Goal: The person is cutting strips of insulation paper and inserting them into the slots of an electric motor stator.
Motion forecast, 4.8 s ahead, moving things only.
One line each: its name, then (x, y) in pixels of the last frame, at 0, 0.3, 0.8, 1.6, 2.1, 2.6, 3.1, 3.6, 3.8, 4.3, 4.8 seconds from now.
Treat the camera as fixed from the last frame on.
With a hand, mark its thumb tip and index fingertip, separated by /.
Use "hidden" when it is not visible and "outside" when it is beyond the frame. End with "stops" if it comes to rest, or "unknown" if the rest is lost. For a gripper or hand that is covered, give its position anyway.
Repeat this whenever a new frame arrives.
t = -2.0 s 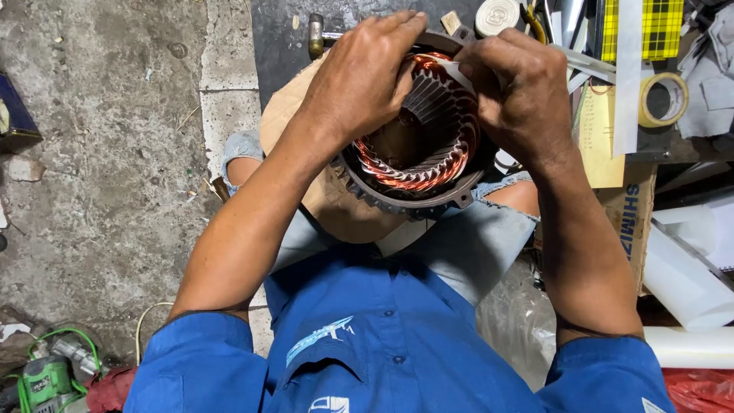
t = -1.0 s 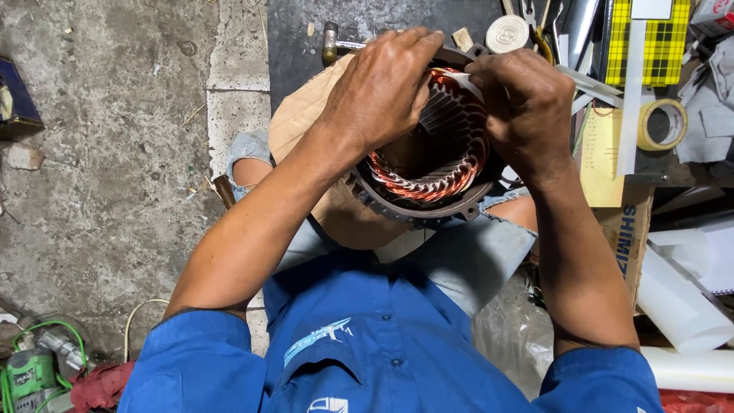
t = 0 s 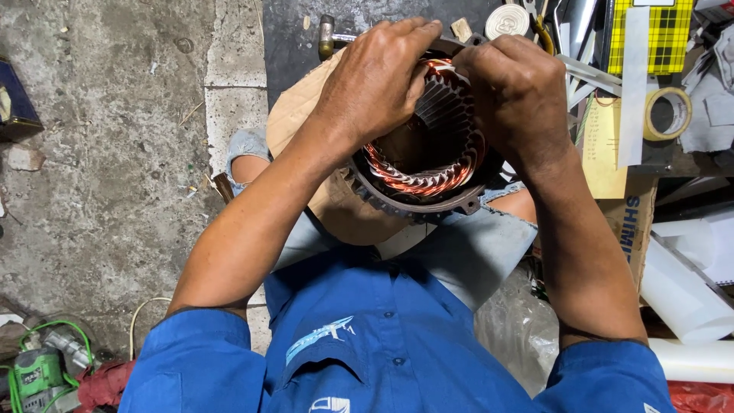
white insulation paper strip: (452, 69) (465, 77) (463, 78) (464, 79) (465, 78) (464, 75) (469, 75) (487, 119) (490, 122) (485, 121) (481, 124)
left hand: (410, 69)/(431, 23) (395, 59)/(439, 19) (400, 61)/(421, 61) (404, 71)/(425, 23) (404, 70)/(426, 23) (408, 71)/(419, 33) (427, 75)/(428, 55) (433, 57)/(427, 57) (434, 52)/(433, 51) (429, 60)/(419, 60) (417, 65)/(423, 58)
right hand: (466, 54)/(466, 70) (457, 60)/(462, 66) (459, 63)/(459, 62) (459, 68)/(467, 66) (462, 64)/(464, 65) (475, 58)/(461, 61) (476, 64)/(470, 61) (472, 62)/(470, 68) (477, 62)/(468, 64) (468, 59)/(474, 76) (467, 58)/(471, 75)

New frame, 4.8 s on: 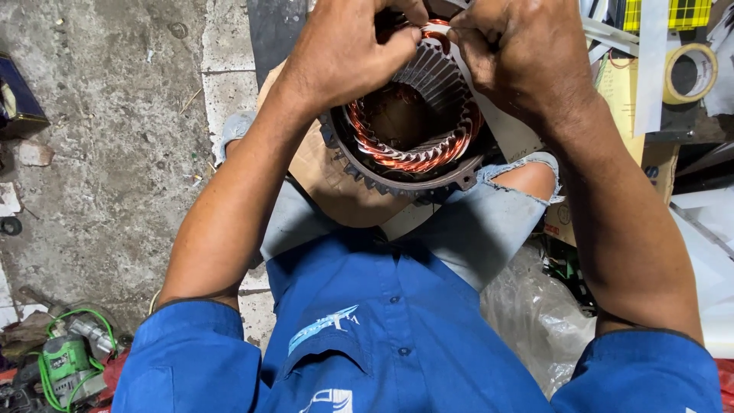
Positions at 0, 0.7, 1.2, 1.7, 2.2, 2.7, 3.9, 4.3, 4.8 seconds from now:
motor stator with copper windings: (411, 98) (412, 98) (415, 98) (409, 99) (423, 96) (426, 91) (417, 92) (408, 93) (404, 95)
green striped pencil: hidden hidden hidden hidden hidden hidden (581, 20) (437, 30) (442, 22)
curled white insulation sheet: hidden hidden hidden (535, 91) (535, 91) (546, 78) (527, 62) hidden hidden
left hand: (408, 34)/(415, 26) (415, 33)/(415, 32) (417, 34)/(414, 33) (427, 28)/(423, 18) (434, 32)/(435, 21) (432, 30)/(452, 11) (408, 33)/(409, 26) (409, 28)/(403, 27) (398, 36)/(400, 22)
right hand: (465, 24)/(470, 43) (460, 29)/(468, 52) (465, 33)/(455, 42) (633, 32)/(613, 52) (561, 125)/(565, 113) (568, 106)/(564, 104) (563, 46)/(562, 36) (433, 45)/(434, 16) (439, 41)/(439, 13)

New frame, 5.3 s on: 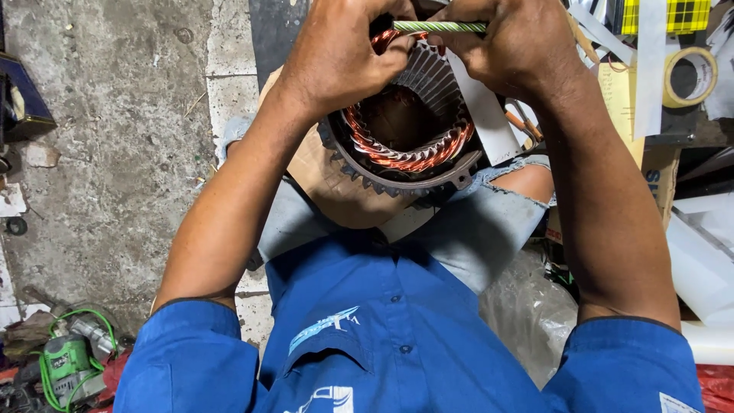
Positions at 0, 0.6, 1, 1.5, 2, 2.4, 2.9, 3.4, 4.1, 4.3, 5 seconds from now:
motor stator with copper windings: (406, 98) (411, 98) (412, 99) (412, 99) (419, 101) (419, 115) (413, 118) (410, 122) (410, 120) (411, 120) (416, 116)
white insulation paper strip: (482, 101) (479, 88) (481, 91) (487, 99) (488, 92) (492, 95) (487, 66) (492, 68) (495, 67) (495, 67) (498, 112)
green striped pencil: (440, 26) (503, 11) (503, 18) (468, 23) (545, 19) (566, 100) (505, 117) (495, 122) (499, 124) (493, 122) (706, 162)
left hand: (397, 43)/(405, 25) (420, 33)/(415, 21) (421, 33)/(406, 34) (411, 25)/(402, 35) (429, 34)/(431, 17) (461, 40)/(486, 40) (462, 42)/(491, 47) (468, 41)/(479, 38) (471, 46)/(474, 41) (471, 46)/(474, 39) (466, 50)/(466, 33)
right hand: (433, 44)/(441, 15) (462, 9)/(476, 25) (469, 18)/(472, 26) (466, 33)/(469, 21) (508, 13)/(497, 14) (515, 88)/(516, 67) (480, 99)/(489, 81) (475, 102)/(474, 88) (484, 109)/(481, 89) (476, 104)/(475, 90) (682, 120)/(697, 112)

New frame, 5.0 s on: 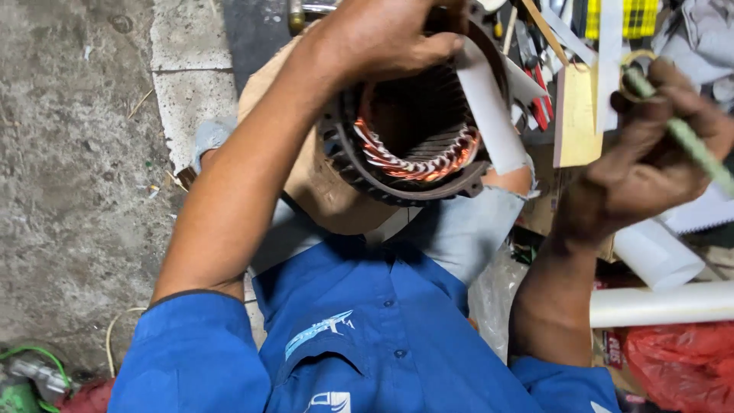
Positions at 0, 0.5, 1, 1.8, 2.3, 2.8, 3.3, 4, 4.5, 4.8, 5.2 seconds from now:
motor stator with copper windings: (413, 106) (421, 96) (427, 90) (416, 97) stops
white insulation paper strip: (486, 101) (472, 89) (473, 82) (459, 96) (495, 71) outside (606, 38) (608, 96) (607, 103) stops
green striped pencil: (682, 132) (514, 69) (491, 86) hidden hidden hidden hidden hidden hidden hidden hidden
orange-handled scissors: (510, 111) (510, 111) (510, 111) (505, 121) (534, 131) (564, 111) (664, 137) (621, 167) (615, 167) stops
left hand: (455, 42)/(453, 25) (434, 6)/(420, 10) outside/(428, 9) (430, 42)/(425, 33) (439, 33)/(431, 31) outside (534, 40)/(529, 34) (533, 99)/(547, 76) (533, 100)/(541, 81) (532, 99)/(539, 85) (534, 99)/(537, 86)
right hand: (661, 97)/(672, 89) (515, 91)/(518, 87) (500, 110)/(507, 107) (501, 123)/(508, 121) (506, 135)/(506, 122) (506, 136)/(514, 109) (556, 146)/(545, 146) (509, 182)/(482, 186) (500, 180)/(482, 187) stops

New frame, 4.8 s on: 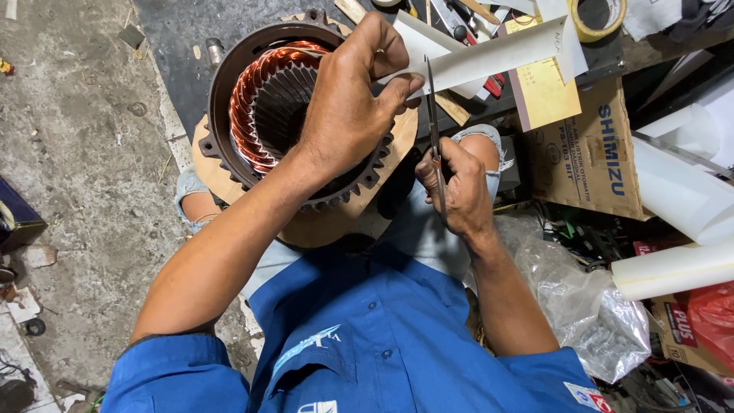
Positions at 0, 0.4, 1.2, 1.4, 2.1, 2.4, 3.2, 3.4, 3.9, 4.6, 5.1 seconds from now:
white insulation paper strip: (479, 60) (480, 60) (482, 63) (467, 67) (365, 61) (380, 103) (386, 134) (360, 119) (355, 118) (220, 48) (235, 36)
orange-handled scissors: (434, 131) (434, 129) (436, 133) (435, 129) (482, 118) (467, 115) (478, 96) (464, 118) (419, 173) (456, 145) (398, 110)
left hand: (412, 78)/(396, 66) (413, 78)/(395, 67) (421, 82)/(400, 69) (420, 88)/(400, 71) (373, 72)/(361, 24) (386, 118)/(373, 65) (395, 143)/(394, 117) (373, 126)/(366, 101) (374, 122)/(364, 97) (238, 50)/(225, 36) (254, 40)/(241, 29)
right hand: (416, 166)/(425, 174) (417, 164)/(427, 176) (417, 164)/(429, 182) (420, 161)/(427, 178) (453, 144)/(456, 157) (428, 154)/(433, 146) (417, 139)/(425, 136) (408, 153)/(418, 156) (380, 188)/(416, 200) (427, 139)/(468, 160) (424, 80)/(437, 74)

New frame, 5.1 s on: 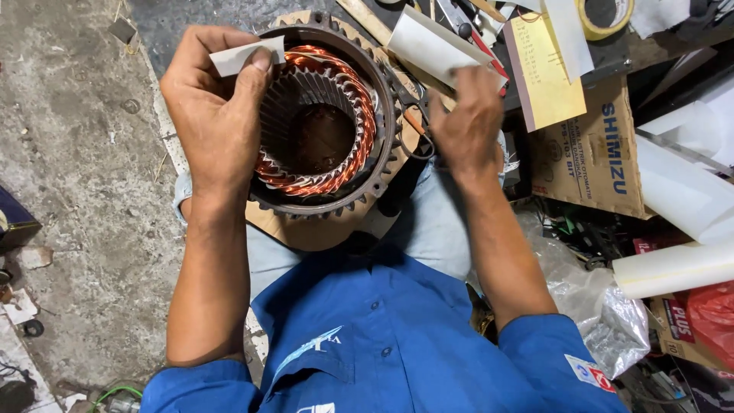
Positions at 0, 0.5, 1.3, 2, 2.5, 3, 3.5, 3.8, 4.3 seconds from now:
motor stator with copper windings: (310, 120) (310, 120) (298, 103) (299, 87) (299, 85) (296, 85) (299, 82) (299, 82) (299, 100)
white insulation paper strip: (248, 55) (246, 52) (270, 52) (291, 45) (292, 50) (296, 48) (297, 45) (298, 43) (296, 55)
green striped pencil: hidden hidden hidden hidden hidden hidden outside outside (453, 55)
curled white insulation sheet: (442, 52) (499, 14) (506, 21) outside outside outside outside (439, 1) (443, 16)
left hand: (266, 57)/(253, 48) (262, 53)/(251, 43) (282, 50)/(286, 36) (299, 51)/(303, 29) (306, 57)/(306, 38) (304, 59)/(310, 35) (304, 52)/(307, 36) (302, 50)/(304, 34) (299, 61)/(307, 42)
right hand: (433, 83)/(447, 76) (486, 25)/outside (425, 66)/(428, 63) unknown

